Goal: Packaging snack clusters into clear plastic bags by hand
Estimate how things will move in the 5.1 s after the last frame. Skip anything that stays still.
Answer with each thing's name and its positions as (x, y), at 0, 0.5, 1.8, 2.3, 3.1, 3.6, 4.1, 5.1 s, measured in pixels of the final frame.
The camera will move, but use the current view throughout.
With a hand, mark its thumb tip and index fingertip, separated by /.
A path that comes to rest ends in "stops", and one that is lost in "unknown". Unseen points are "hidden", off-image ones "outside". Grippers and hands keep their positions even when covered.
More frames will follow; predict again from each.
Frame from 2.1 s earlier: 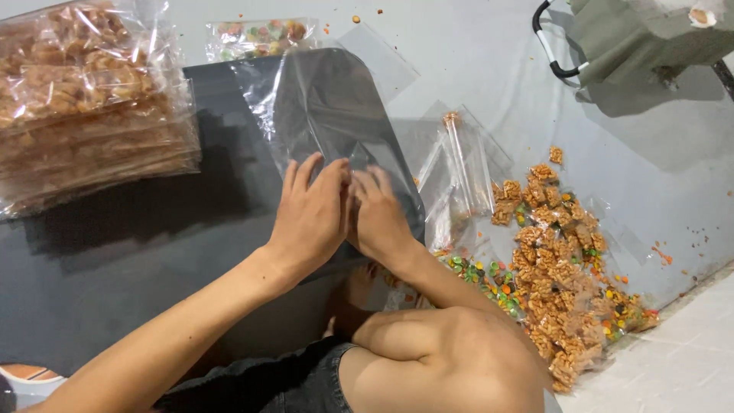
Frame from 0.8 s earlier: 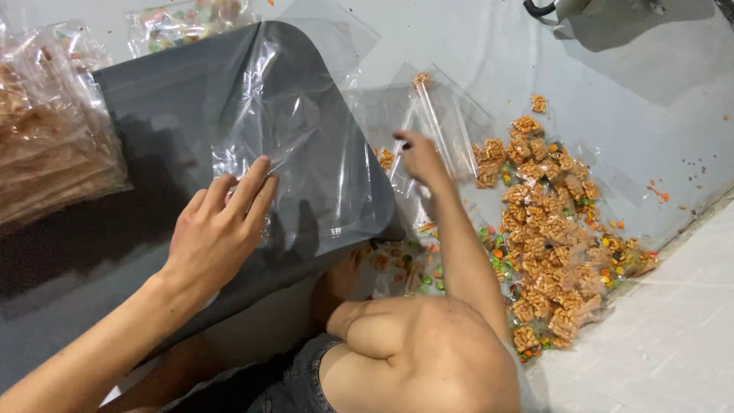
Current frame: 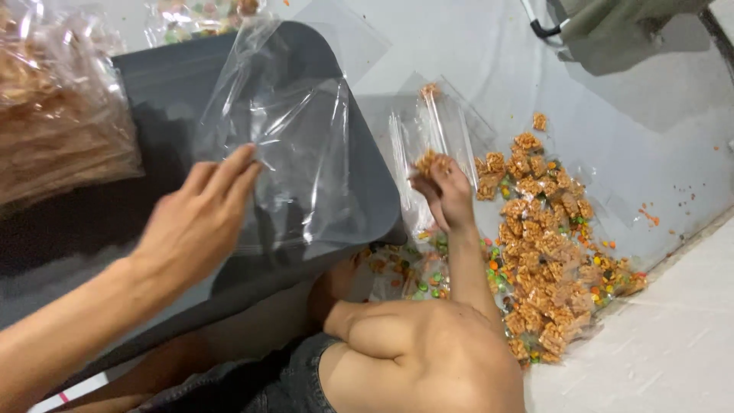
clear plastic bag: (281, 143) (281, 142) (245, 138) (239, 143) (239, 143) (258, 139) (261, 140) (263, 136)
wrapped brown snack cluster: (428, 164) (368, 207) (299, 233) (278, 219) (287, 222) (312, 206) (269, 222) (257, 158)
left hand: (223, 197)/(251, 156) (275, 214)/(292, 174) (322, 259)/(294, 218) (311, 248)/(287, 184) (278, 214)/(292, 211) (278, 225)/(287, 201) (279, 200)/(283, 197) (275, 182)/(278, 176)
right hand: (435, 166)/(432, 159) (394, 196)/(405, 173) (327, 224)/(319, 225) (310, 202)/(308, 205) (329, 198)/(317, 201) (334, 201)/(343, 176) (305, 221)/(298, 219) (280, 204)/(264, 169)

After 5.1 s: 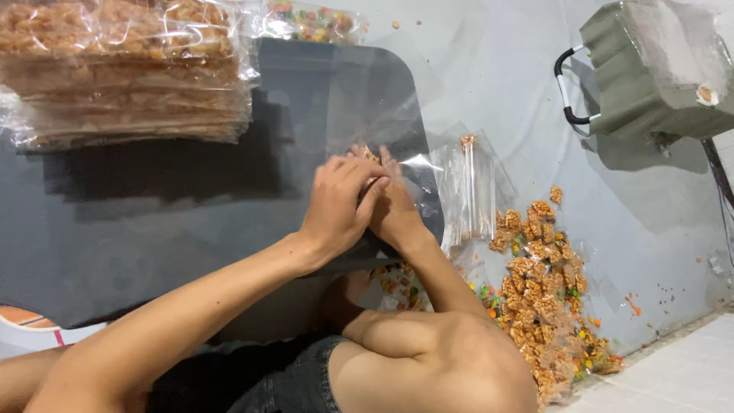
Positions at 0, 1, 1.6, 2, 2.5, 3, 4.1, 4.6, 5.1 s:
clear plastic bag: (376, 138) (377, 140) (378, 142) (386, 131) (385, 133) (383, 135) (401, 171) (390, 151) (390, 148)
wrapped brown snack cluster: (367, 155) (366, 126) (333, 89) (332, 71) (335, 62) (331, 59) (368, 65) stops
wrapped brown snack cluster: (501, 241) (501, 241) (501, 241) (501, 241) (501, 241) (501, 241) (501, 241) (501, 241) (528, 249)
left hand: (386, 180)/(389, 176) (366, 227)/(388, 172) (371, 236)/(398, 183) (365, 238)/(394, 188) (365, 241)/(386, 196) (386, 243)/(393, 196) (385, 218)/(417, 188) (341, 231)/(382, 203) (335, 247)/(367, 218)
right hand: (354, 200)/(350, 164) (361, 145)/(360, 118) (341, 121)/(342, 92) (352, 92)/(345, 81) (333, 92)/(343, 65) (333, 97)/(339, 61) (499, 273)/(461, 253) (506, 239)/(532, 224) (523, 246)/(526, 242)

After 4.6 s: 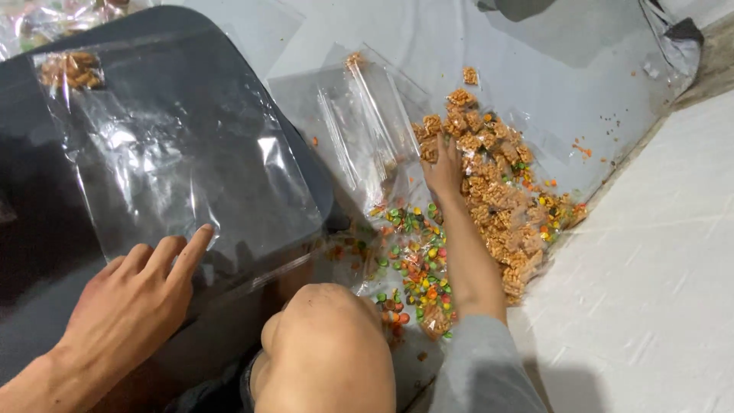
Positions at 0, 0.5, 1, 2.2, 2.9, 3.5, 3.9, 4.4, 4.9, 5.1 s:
clear plastic bag: (178, 161) (187, 154) (199, 152) (76, 184) (146, 185) (175, 159) (172, 163) (156, 165) (120, 208) (126, 205)
wrapped brown snack cluster: (430, 150) (447, 160) (357, 276) (100, 117) (90, 85) stops
wrapped brown snack cluster: hidden hidden hidden hidden hidden hidden (480, 224) (473, 234) (257, 283) (235, 275)
left hand: (175, 274)/(200, 223) (185, 290)/(207, 241) (217, 250)/(218, 242) (185, 290)/(205, 275) (153, 274)/(178, 240) (154, 266)/(177, 225) (149, 260)/(170, 217) (174, 264)/(191, 222) (179, 290)/(177, 277) (186, 287)/(178, 279)
right hand: (422, 161)/(440, 133) (442, 159)/(445, 153) (372, 264)/(370, 262) (139, 128)/(118, 103) (286, 316)/(253, 289) (463, 231)/(468, 211) (479, 225)/(484, 217) (463, 240)/(478, 223) (275, 304)/(287, 303) (255, 300)/(243, 284)

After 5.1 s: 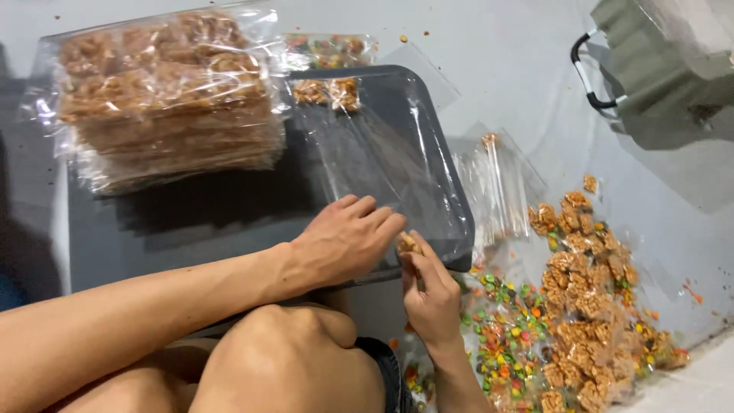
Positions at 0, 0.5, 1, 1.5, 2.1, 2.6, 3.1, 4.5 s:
clear plastic bag: (378, 166) (373, 165) (373, 166) (369, 162) (371, 154) (375, 156) (388, 157) (389, 149)
wrapped brown snack cluster: (408, 243) (383, 170) (373, 125) (369, 102) (377, 96) (376, 85) stops
left hand: (386, 235)/(388, 227) (390, 228)/(388, 228) (388, 227)/(384, 229) (388, 224)/(387, 224) (380, 221)/(387, 221) (377, 220)/(388, 206) (369, 212)/(383, 194) (362, 219)/(374, 198)
right hand: (405, 271)/(406, 253) (368, 204)/(372, 170) (341, 164)/(361, 128) (364, 125)/(377, 105) (377, 112)/(386, 110) (384, 115)/(383, 89) (362, 119)/(384, 90) (531, 296)/(536, 274)

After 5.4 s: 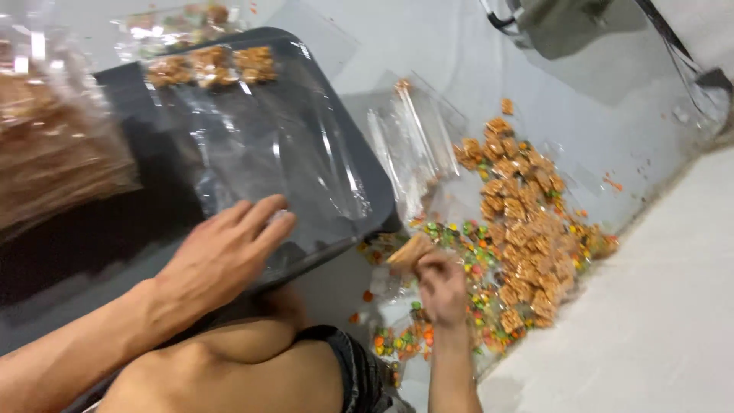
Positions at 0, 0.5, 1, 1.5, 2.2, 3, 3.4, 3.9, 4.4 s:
clear plastic bag: (258, 143) (223, 155) (208, 156) (213, 152) (239, 150) (254, 152) (253, 147) (251, 148) (234, 160)
wrapped brown snack cluster: (409, 252) (251, 186) (260, 78) (266, 75) (277, 68) stops
left hand: (259, 247)/(286, 216) (257, 230)/(266, 220) (249, 228)/(270, 215) (247, 229)/(270, 216) (249, 248)/(272, 217) (249, 245)/(280, 232) (248, 250)/(277, 239) (259, 261)/(283, 239) (257, 269)/(256, 275)
right hand: (422, 269)/(425, 263) (265, 237)/(265, 197) (227, 118)/(263, 87) (224, 120)/(252, 93) (226, 109)/(257, 75) (477, 239)/(473, 235) (481, 237)/(487, 220) (489, 239)/(493, 248) (486, 240)/(504, 232)

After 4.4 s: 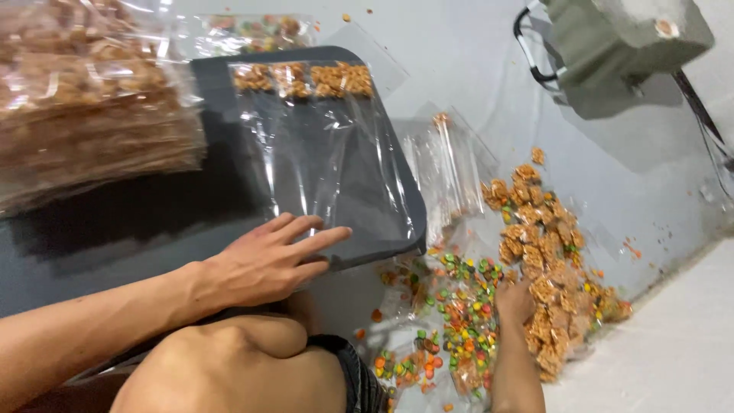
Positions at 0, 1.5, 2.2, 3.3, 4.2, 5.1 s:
clear plastic bag: (323, 155) (312, 157) (312, 157) (308, 163) (291, 158) (324, 160)
wrapped brown snack cluster: (512, 279) (309, 251) (359, 258) hidden (252, 117) (314, 94)
left hand: (322, 257)/(316, 263) (320, 264)/(336, 234) (328, 303)/(334, 254) (316, 247)/(346, 231) (312, 242)/(342, 235) (269, 217)/(312, 194)
right hand: (505, 284)/(524, 280) (364, 242)/(360, 223) (377, 267)/(390, 230) (325, 243)/(324, 225) (278, 132)/(271, 116) (459, 295)/(455, 267)

